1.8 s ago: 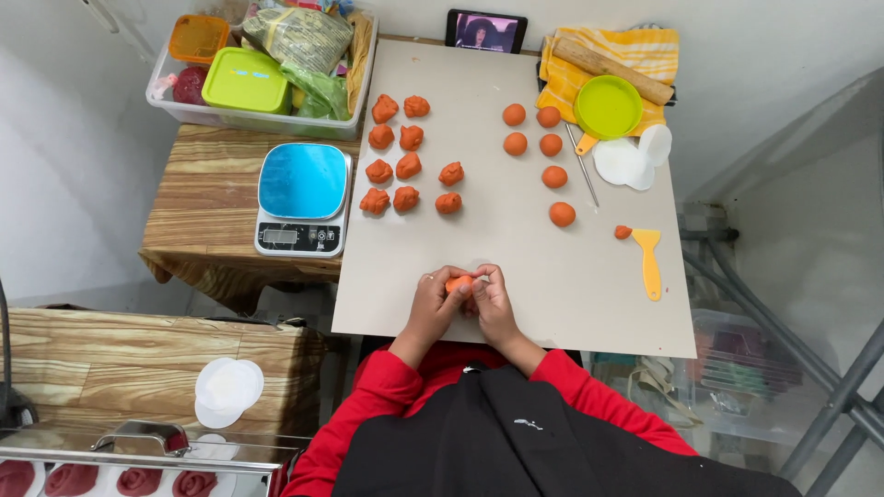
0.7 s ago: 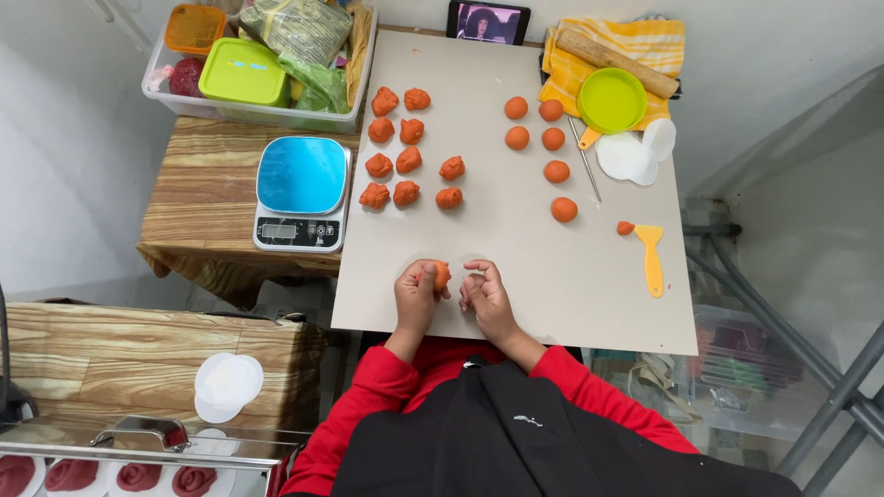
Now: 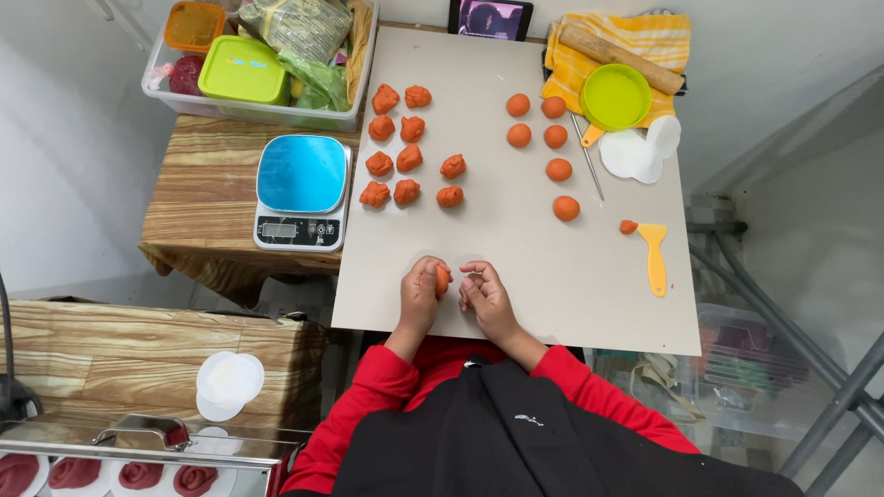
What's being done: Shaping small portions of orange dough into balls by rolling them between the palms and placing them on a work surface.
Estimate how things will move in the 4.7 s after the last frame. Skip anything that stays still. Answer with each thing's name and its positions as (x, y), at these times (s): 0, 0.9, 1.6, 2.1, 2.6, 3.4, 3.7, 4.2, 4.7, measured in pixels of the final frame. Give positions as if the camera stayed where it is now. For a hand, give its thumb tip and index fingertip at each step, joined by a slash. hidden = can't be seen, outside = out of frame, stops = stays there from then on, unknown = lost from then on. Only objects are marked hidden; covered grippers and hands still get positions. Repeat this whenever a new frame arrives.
orange dough ball: (439, 280) (431, 277) (425, 283) (438, 278) (445, 278) (510, 226) (518, 203) (518, 167) (518, 169)
left hand: (428, 260)/(448, 273) (445, 266)/(448, 279) (437, 264)/(444, 287) (422, 262)/(441, 269) (429, 263)/(446, 256) (441, 265)/(429, 235) (449, 269)/(448, 243) (453, 269)/(456, 248) (451, 270)/(456, 258)
right hand: (467, 279)/(463, 270) (465, 280)/(459, 272) (463, 282)/(458, 270) (440, 301)/(443, 268) (448, 288)/(456, 258) (495, 242)/(517, 210) (512, 212)/(521, 186) (511, 175)/(522, 153) (503, 180)/(543, 141)

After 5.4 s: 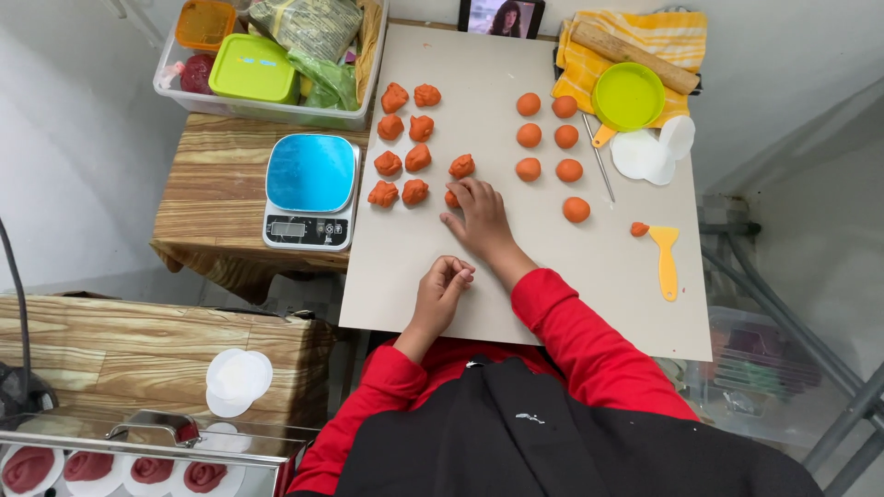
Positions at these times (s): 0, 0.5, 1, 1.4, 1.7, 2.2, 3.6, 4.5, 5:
orange dough piece: (454, 197) (471, 211) (462, 266) (463, 267) (458, 266) (473, 266) (448, 271) (458, 276) (463, 284)
left hand: (464, 270)/(462, 274) (453, 267)/(449, 258) (468, 269)/(465, 261) (465, 269)/(462, 260) (461, 269)/(454, 259) (453, 281)/(461, 257) (437, 264)/(445, 249) (447, 269)/(463, 262) (466, 277)/(473, 276)
right hand: (441, 217)/(449, 187) (464, 212)/(465, 204) (475, 265)/(469, 252) (470, 271)/(468, 257) (465, 268)/(467, 253) (473, 264)/(473, 246) (451, 281)/(448, 249) (461, 272)/(466, 281) (463, 265)/(479, 273)

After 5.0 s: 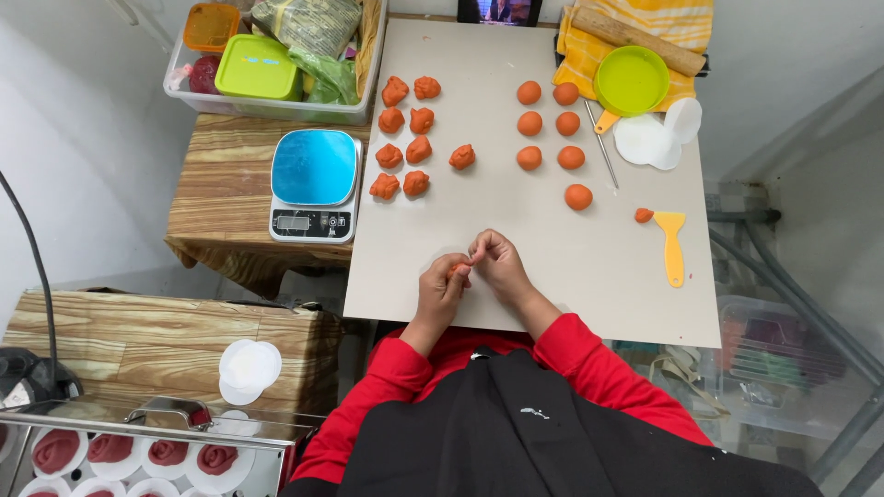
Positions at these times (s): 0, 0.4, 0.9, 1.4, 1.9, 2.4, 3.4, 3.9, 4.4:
orange dough piece: (460, 271) (441, 274) (446, 273) (470, 259) hidden hidden hidden hidden hidden
left hand: (464, 264)/(472, 263) (450, 259)/(457, 272) (431, 258)/(453, 263) (446, 295)/(442, 233) (430, 257)/(424, 223) (437, 255)/(421, 226) (449, 260)/(438, 232) (453, 260)/(456, 240) (455, 259)/(461, 242)
right hand: (461, 252)/(477, 259) (465, 247)/(469, 258) (454, 261)/(455, 248) (466, 261)/(463, 255) (480, 264)/(498, 263) (459, 220)/(480, 232) (454, 214)/(471, 200) (498, 274)/(529, 300) (464, 237)/(486, 218)

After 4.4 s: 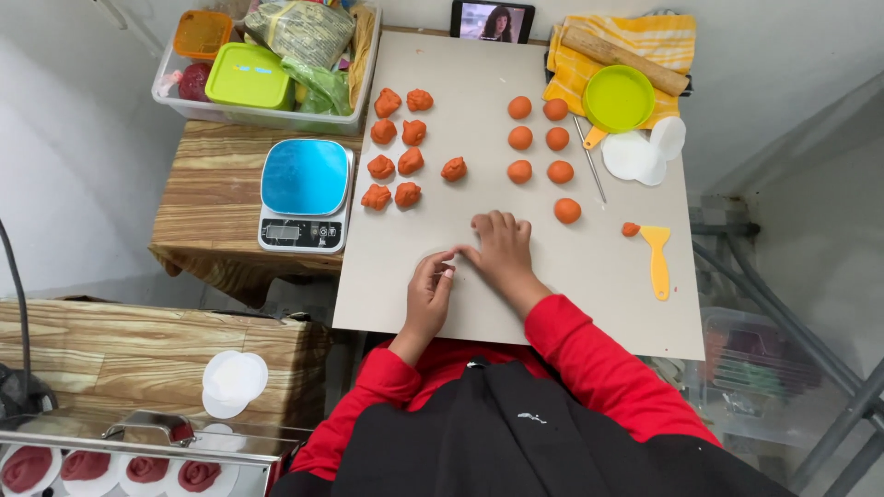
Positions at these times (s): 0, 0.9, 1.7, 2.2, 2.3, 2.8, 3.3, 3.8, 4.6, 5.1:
right hand: (454, 247)/(477, 229) (470, 296)/(497, 285) (470, 260)/(475, 249) (468, 273)/(498, 267) (456, 260)/(485, 251) (451, 238)/(469, 248) (476, 295)/(513, 290) (433, 245)/(454, 225) (453, 260)/(479, 254) (450, 246)/(474, 236)

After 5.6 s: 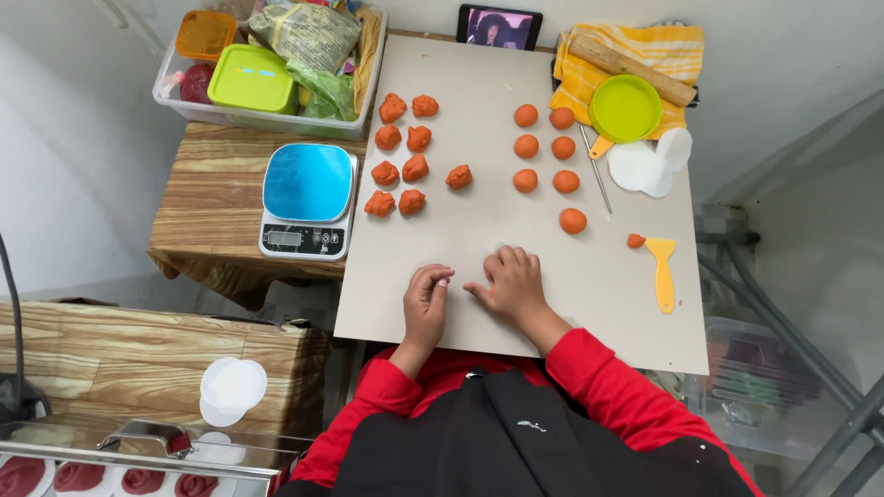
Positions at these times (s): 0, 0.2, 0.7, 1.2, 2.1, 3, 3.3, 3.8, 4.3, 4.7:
right hand: (464, 285)/(494, 279) (450, 258)/(481, 242) (468, 271)/(473, 262) (468, 280)/(495, 260) (478, 283)/(506, 297) (470, 253)/(485, 255) (491, 293)/(521, 301) (452, 244)/(475, 223) (487, 277)/(513, 279) (482, 272)/(509, 281)

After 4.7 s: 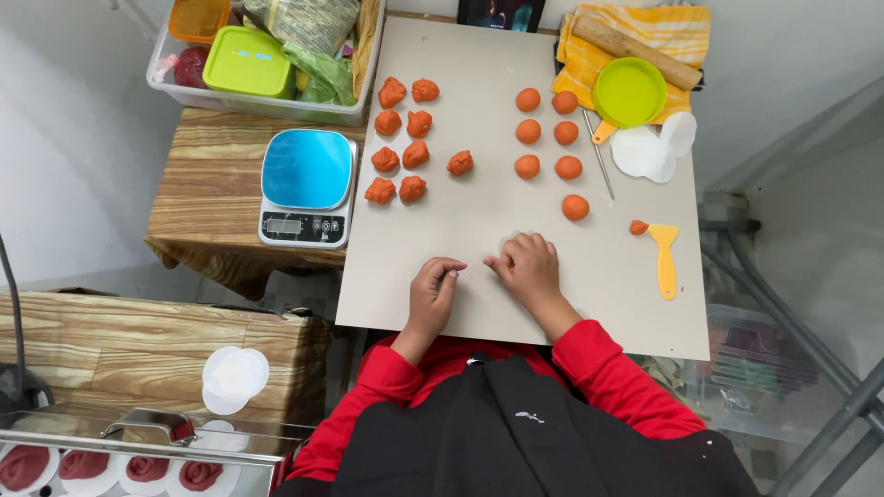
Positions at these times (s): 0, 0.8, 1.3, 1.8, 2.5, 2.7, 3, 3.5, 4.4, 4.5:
right hand: (484, 259)/(511, 268) (500, 272)/(519, 279) (471, 204)/(489, 210) (490, 256)/(516, 273) (458, 221)/(482, 236) (468, 247)/(489, 258) (501, 269)/(527, 281) (460, 238)/(484, 223) (489, 279)/(514, 287) (478, 266)/(505, 262)

